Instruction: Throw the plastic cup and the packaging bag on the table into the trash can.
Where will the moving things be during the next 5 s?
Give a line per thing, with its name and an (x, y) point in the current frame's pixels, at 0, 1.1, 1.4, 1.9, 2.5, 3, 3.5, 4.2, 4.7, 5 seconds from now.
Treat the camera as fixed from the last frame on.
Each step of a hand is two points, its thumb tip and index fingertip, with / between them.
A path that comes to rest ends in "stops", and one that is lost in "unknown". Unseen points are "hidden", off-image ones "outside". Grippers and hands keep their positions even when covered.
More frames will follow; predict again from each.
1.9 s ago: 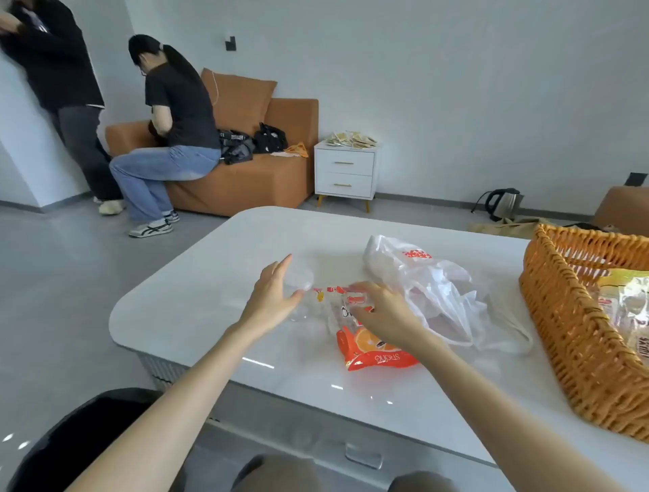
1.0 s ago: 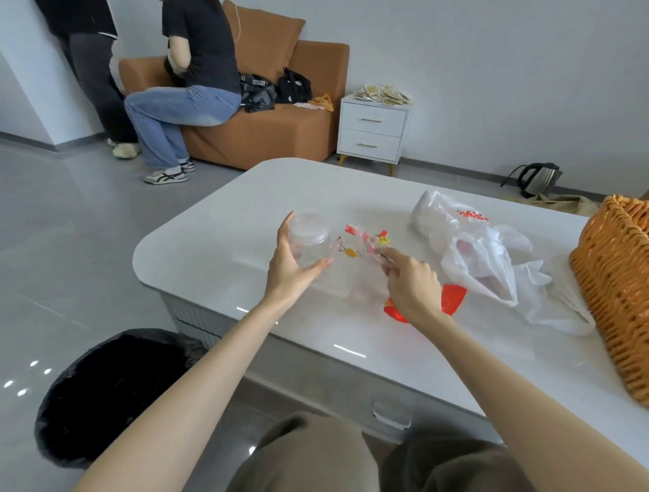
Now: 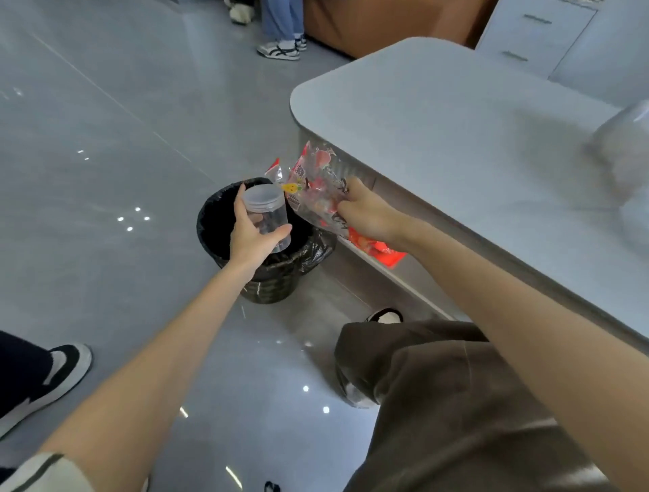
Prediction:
clear plastic cup with lid: (267, 216) (306, 290) (306, 290) hidden hidden hidden hidden hidden hidden hidden
red and clear packaging bag: (333, 203) (354, 234) (335, 256) (334, 313) stops
trash can with black liner: (262, 243) (313, 275) (337, 302) (330, 293) (324, 291) (324, 295) (316, 298) (308, 298) (319, 296) (319, 296)
left hand: (291, 226)/(244, 187) (321, 336)/(323, 324) (282, 274)/(279, 264) (276, 279)/(278, 255) (323, 285)/(323, 262) (355, 276)/(362, 251) (356, 260)/(370, 238) (342, 257)/(351, 232) (430, 252)/(440, 227) (567, 228)/(583, 202)
right hand: (345, 207)/(340, 201) (370, 232)/(360, 231) (343, 250)/(330, 242) (307, 324)/(315, 301) (390, 308)/(382, 300) (408, 287)/(412, 301) (413, 292)/(412, 288) (391, 285)/(391, 275) (491, 296)/(471, 279) outside

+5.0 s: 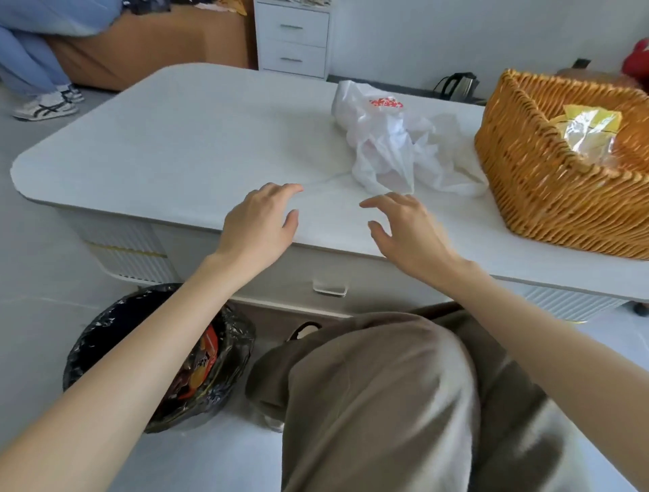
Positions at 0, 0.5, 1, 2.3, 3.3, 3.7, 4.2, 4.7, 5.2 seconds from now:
white plastic bag: (401, 142) (398, 135) (383, 188) (281, 196) (139, 344) (172, 358) (165, 359) (173, 362) (176, 364)
left hand: (294, 204)/(300, 178) (346, 157)/(349, 118) (377, 216)/(380, 137) (266, 165)/(259, 123) (125, 323)/(119, 308) (142, 340)/(151, 329) (204, 317)/(201, 303) (208, 353)/(207, 331) (194, 310)/(196, 290)
right hand: (374, 218)/(363, 199) (368, 169)/(391, 121) (420, 244)/(388, 220) (293, 208)/(297, 143) (155, 352)/(157, 316) (213, 342)/(198, 334) (222, 314)/(225, 308) (239, 327)/(235, 328) (239, 300)/(229, 295)

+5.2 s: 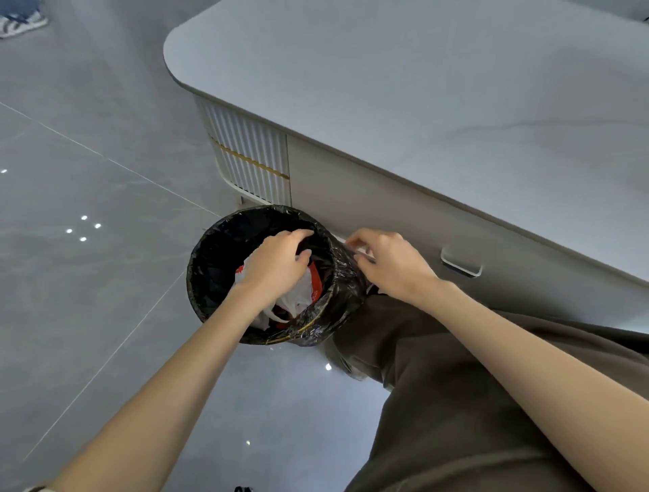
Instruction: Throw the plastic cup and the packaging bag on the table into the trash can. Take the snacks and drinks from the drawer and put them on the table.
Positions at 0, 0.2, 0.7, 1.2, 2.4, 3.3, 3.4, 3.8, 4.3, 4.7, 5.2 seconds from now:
yellow and clear packaging bag: outside outside outside outside outside outside outside (240, 213) (266, 275) (270, 277) (276, 289)
left hand: (309, 247)/(312, 225) (337, 228)/(343, 202) outside outside outside outside outside (209, 219)/(198, 240) (266, 298)/(245, 253) (273, 289)/(264, 275) (287, 311)/(279, 277)
right hand: (360, 250)/(348, 241) (400, 237)/(385, 223) outside outside outside outside (620, 3)/outside (269, 197)/(264, 201) (295, 297)/(283, 258) (307, 307)/(285, 282) (327, 268)/(315, 235)

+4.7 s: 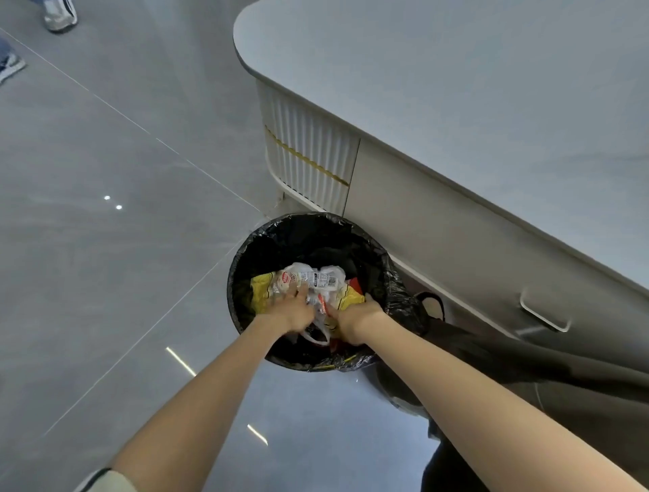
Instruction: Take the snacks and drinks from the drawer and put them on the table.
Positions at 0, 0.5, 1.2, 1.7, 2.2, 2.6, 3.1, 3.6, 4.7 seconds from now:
trash can with black liner: (312, 291) (312, 291) (308, 296) (248, 217) stops
yellow and clear packaging bag: (306, 285) (314, 300) (318, 314) stops
white drawer with handle: (546, 307) (546, 307) (546, 307) (546, 307) (546, 307) (546, 307) (546, 307) (530, 303) (479, 439)
left hand: (312, 302)/(302, 284) (323, 326)/(317, 288) (282, 300)/(279, 264) (371, 273)/(372, 231) outside outside outside (555, 295)/(571, 253) (516, 338)/(478, 343)
right hand: (348, 329)/(326, 296) (378, 291)/(369, 253) (388, 312)/(400, 276) (438, 309)/(431, 284) outside outside outside (551, 365)/(540, 315) (572, 415)/(551, 396)

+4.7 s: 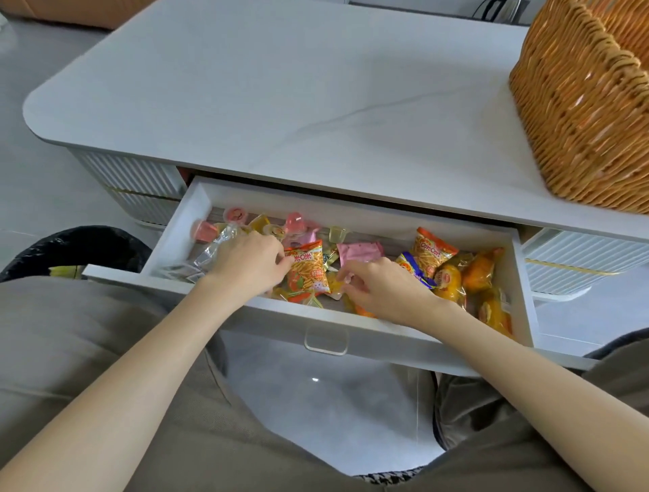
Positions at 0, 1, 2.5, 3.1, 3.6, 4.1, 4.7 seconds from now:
orange snack packet: (305, 270) (376, 174) (442, 101) stops
clear packet of brown biscuits: (215, 252) (262, 267) (382, 100) stops
orange cake in yellow wrapper: hidden (374, 290) (369, 300) (340, 279) (349, 279) (373, 244) (443, 149)
small yellow-green snack packet: hidden (327, 256) (327, 256) (324, 252) hidden hidden (328, 112)
left hand: (295, 250)/(281, 266) (256, 274)/(272, 245) (319, 260)/(329, 219) (299, 260)/(329, 232) (314, 273)/(331, 248) (294, 235)/(313, 222) (315, 126)/(337, 101)
right hand: (343, 281)/(337, 278) (376, 182)/(398, 128) (382, 314)/(357, 279) (342, 290)/(340, 259) (351, 289)/(347, 263) (360, 260)/(364, 224) (436, 168)/(456, 114)

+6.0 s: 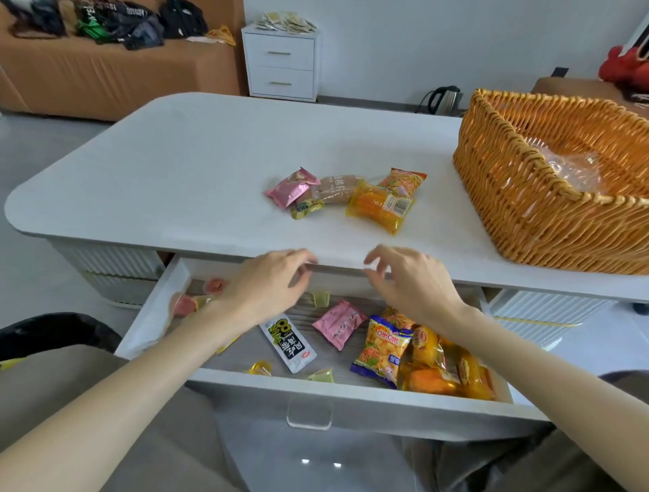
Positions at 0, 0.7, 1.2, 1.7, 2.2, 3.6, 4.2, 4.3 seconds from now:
clear packet of brown biscuits: (336, 190) (336, 190) (336, 190) (336, 190) (336, 190) (336, 190) (337, 170) (336, 170)
orange cake in yellow wrapper: (380, 206) (380, 206) (380, 206) (380, 206) (380, 206) (380, 206) (377, 174) (378, 174)
small yellow-green snack packet: (306, 207) (306, 207) (306, 207) (306, 207) (306, 207) (306, 207) (316, 188) (317, 188)
pink snack packet: (340, 324) (347, 328) (296, 318) (288, 304) (281, 351) (345, 225) (364, 197) (365, 200)
black and white snack sachet: (288, 342) (288, 342) (288, 342) (288, 342) (302, 351) (347, 205) (351, 187) (349, 191)
blue-edged snack packet: (382, 350) (382, 354) (387, 334) (382, 350) (371, 335) (441, 211) (437, 189) (438, 189)
orange snack packet: (399, 320) (399, 320) (401, 298) hidden hidden (411, 229) (402, 197) (406, 198)
left hand: (310, 267)/(319, 254) (330, 346)/(341, 299) (298, 333)/(285, 321) (292, 315)/(284, 298) (274, 356)/(293, 327) (344, 233)/(341, 207) (364, 203)/(360, 180) (360, 214)/(359, 187)
right hand: (367, 264)/(365, 258) (380, 368)/(383, 327) (382, 346)/(387, 306) (376, 362)/(380, 313) (366, 352)/(366, 311) (390, 241)/(407, 216) (398, 219)/(405, 179) (400, 227)/(404, 190)

